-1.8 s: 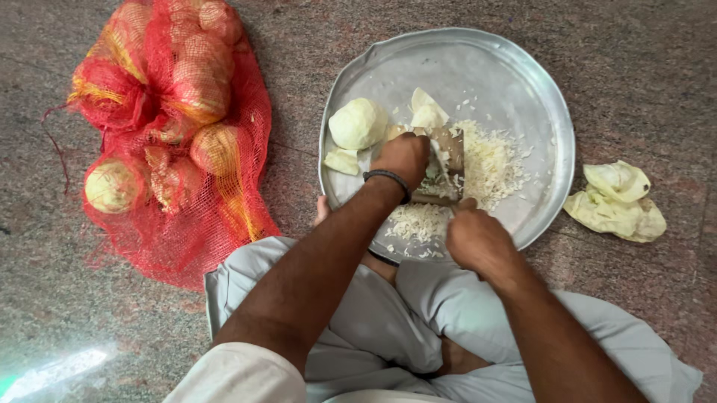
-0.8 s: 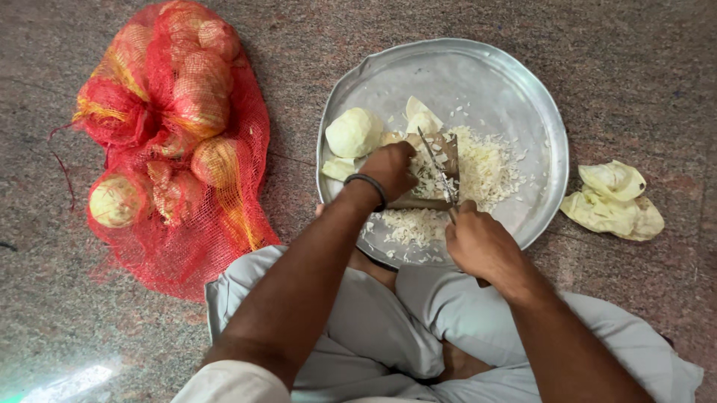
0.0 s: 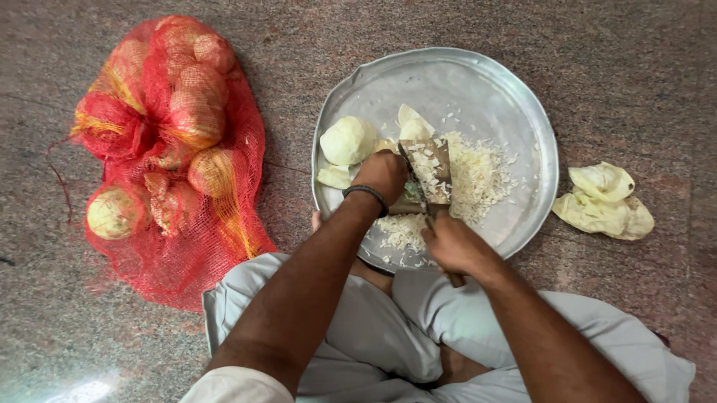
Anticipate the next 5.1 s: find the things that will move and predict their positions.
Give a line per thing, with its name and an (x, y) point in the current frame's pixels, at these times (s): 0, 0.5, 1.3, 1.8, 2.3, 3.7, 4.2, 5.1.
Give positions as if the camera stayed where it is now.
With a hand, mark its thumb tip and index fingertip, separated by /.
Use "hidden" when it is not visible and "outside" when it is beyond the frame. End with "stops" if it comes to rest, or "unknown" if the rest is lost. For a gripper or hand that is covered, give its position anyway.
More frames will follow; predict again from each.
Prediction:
kitchen knife: (425, 205) (461, 193) (437, 205) (441, 201) (432, 205) (470, 196) (477, 193) (484, 179)
left hand: (403, 172)/(400, 172) (400, 173)/(414, 153) (405, 173)/(406, 170) (397, 185)/(402, 176) (404, 186)/(400, 179) (405, 181)/(404, 185) (455, 269)/(424, 278) (419, 157)/(408, 140)
right hand: (425, 231)/(435, 236) (459, 221)/(473, 220) (443, 234)/(457, 231) (445, 232)/(459, 229) (437, 237)/(446, 241) (465, 220)/(462, 232) (473, 215)/(481, 217) (480, 209)/(492, 216)

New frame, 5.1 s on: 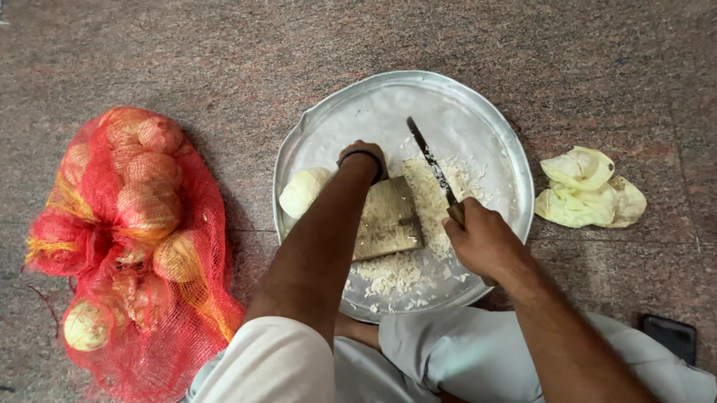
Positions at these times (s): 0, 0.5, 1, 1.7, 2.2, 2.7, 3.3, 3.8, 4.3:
kitchen knife: (446, 188) (447, 198) (415, 217) (407, 221) (407, 220) (400, 231) (403, 213) (397, 220) (378, 221)
cabbage wedge: (365, 148) (360, 148) (375, 200) (373, 199) (379, 198) (376, 203) (380, 203) (378, 203) (376, 197)
left hand: (385, 175)/(371, 160) (372, 161)/(347, 134) (395, 209)/(360, 179) (372, 204)/(365, 178) (381, 201)/(369, 182) (378, 200)/(367, 181) (376, 201)/(366, 184) (377, 200)/(368, 182) (369, 200)/(360, 181)
right hand: (448, 220)/(463, 224) (447, 224)/(464, 225) (417, 246)/(432, 248) (408, 249)/(423, 243) (405, 246)/(405, 252) (392, 251)/(398, 264) (395, 242)/(404, 247) (391, 242)/(397, 250) (374, 250)/(385, 254)

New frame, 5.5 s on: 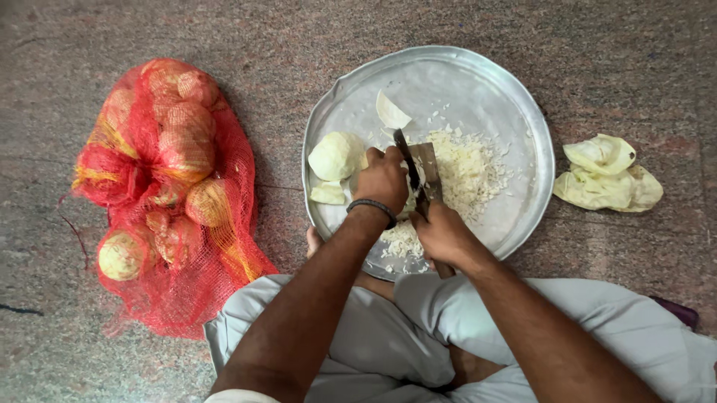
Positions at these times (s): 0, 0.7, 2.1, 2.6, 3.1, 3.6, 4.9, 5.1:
kitchen knife: (419, 193) (412, 197) (439, 202) (437, 200) (433, 197) (433, 205) (422, 208) (426, 205)
right hand: (415, 217)/(425, 228) (409, 229)/(426, 220) (452, 241)/(465, 223) (441, 241)/(455, 219) (441, 226)/(450, 212) (432, 235)/(446, 224) (430, 237)/(439, 220) (434, 241)/(443, 227)

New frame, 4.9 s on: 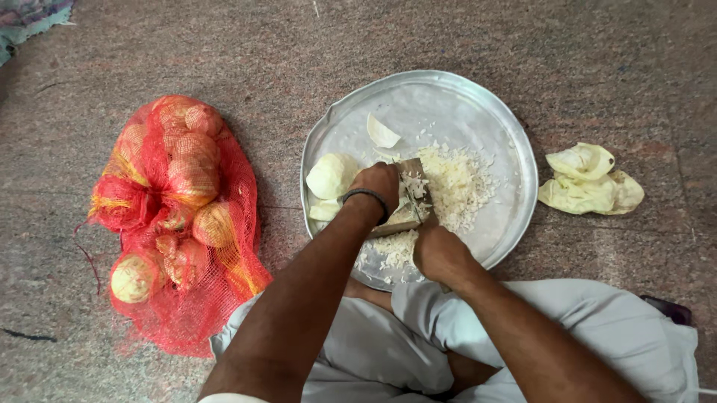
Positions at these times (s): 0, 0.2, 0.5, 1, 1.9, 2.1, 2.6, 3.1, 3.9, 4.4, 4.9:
kitchen knife: (418, 217) (422, 214) (424, 215) (418, 217) (418, 209) (419, 208) (416, 206) (423, 211) (419, 213) (426, 198) (416, 207)
right hand: (426, 244)/(436, 228) (430, 248)/(439, 235) (426, 243)/(438, 228) (427, 240)/(436, 217) (429, 236)/(442, 219) (431, 240)/(444, 228) (427, 231)/(439, 213) (431, 235)/(443, 222) (429, 245)/(440, 231) (434, 228)/(446, 221) (433, 238)/(441, 218)

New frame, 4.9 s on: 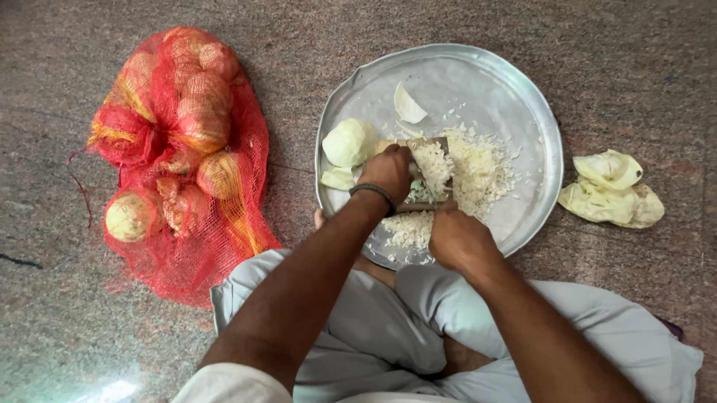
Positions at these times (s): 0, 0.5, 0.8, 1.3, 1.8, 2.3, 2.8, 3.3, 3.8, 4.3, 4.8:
right hand: (445, 230)/(455, 211) (446, 232)/(458, 206) (447, 228)/(458, 208) (440, 224)/(453, 210) (444, 232)/(456, 209) (444, 230)/(454, 210) (436, 233)/(444, 216) (436, 224)/(444, 212) (433, 221)/(446, 210) (432, 222)/(442, 211) (423, 221)/(438, 216)

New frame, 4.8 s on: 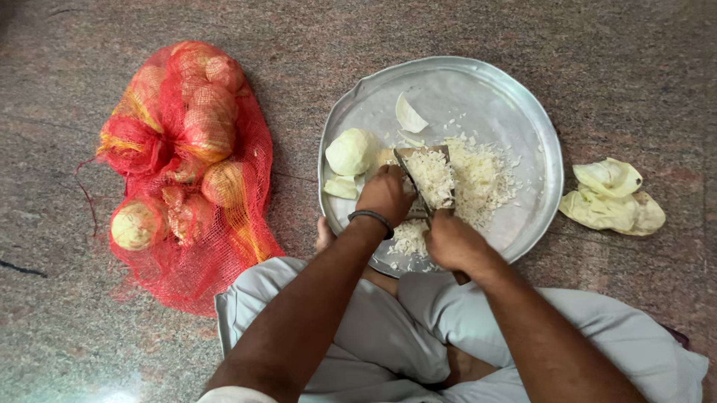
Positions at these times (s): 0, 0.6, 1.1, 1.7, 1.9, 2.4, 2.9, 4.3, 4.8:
kitchen knife: (426, 206) (426, 208) (431, 209) (427, 212) (429, 210) (421, 213) (430, 210) (459, 187) (466, 191)
left hand: (412, 193)/(398, 177) (402, 186)/(400, 181) (403, 182)/(397, 179) (401, 181)/(395, 178) (400, 181)/(394, 178) (398, 182)/(394, 180) (398, 183)/(396, 179) (407, 196)/(405, 191) (371, 153)/(376, 155)
right hand: (427, 232)/(441, 227) (442, 238)/(450, 225) (447, 244)/(459, 223) (441, 243)/(451, 229) (435, 242)/(449, 230) (437, 240)/(446, 231) (441, 245)/(457, 232) (454, 215)/(470, 218) (466, 225)/(473, 230)

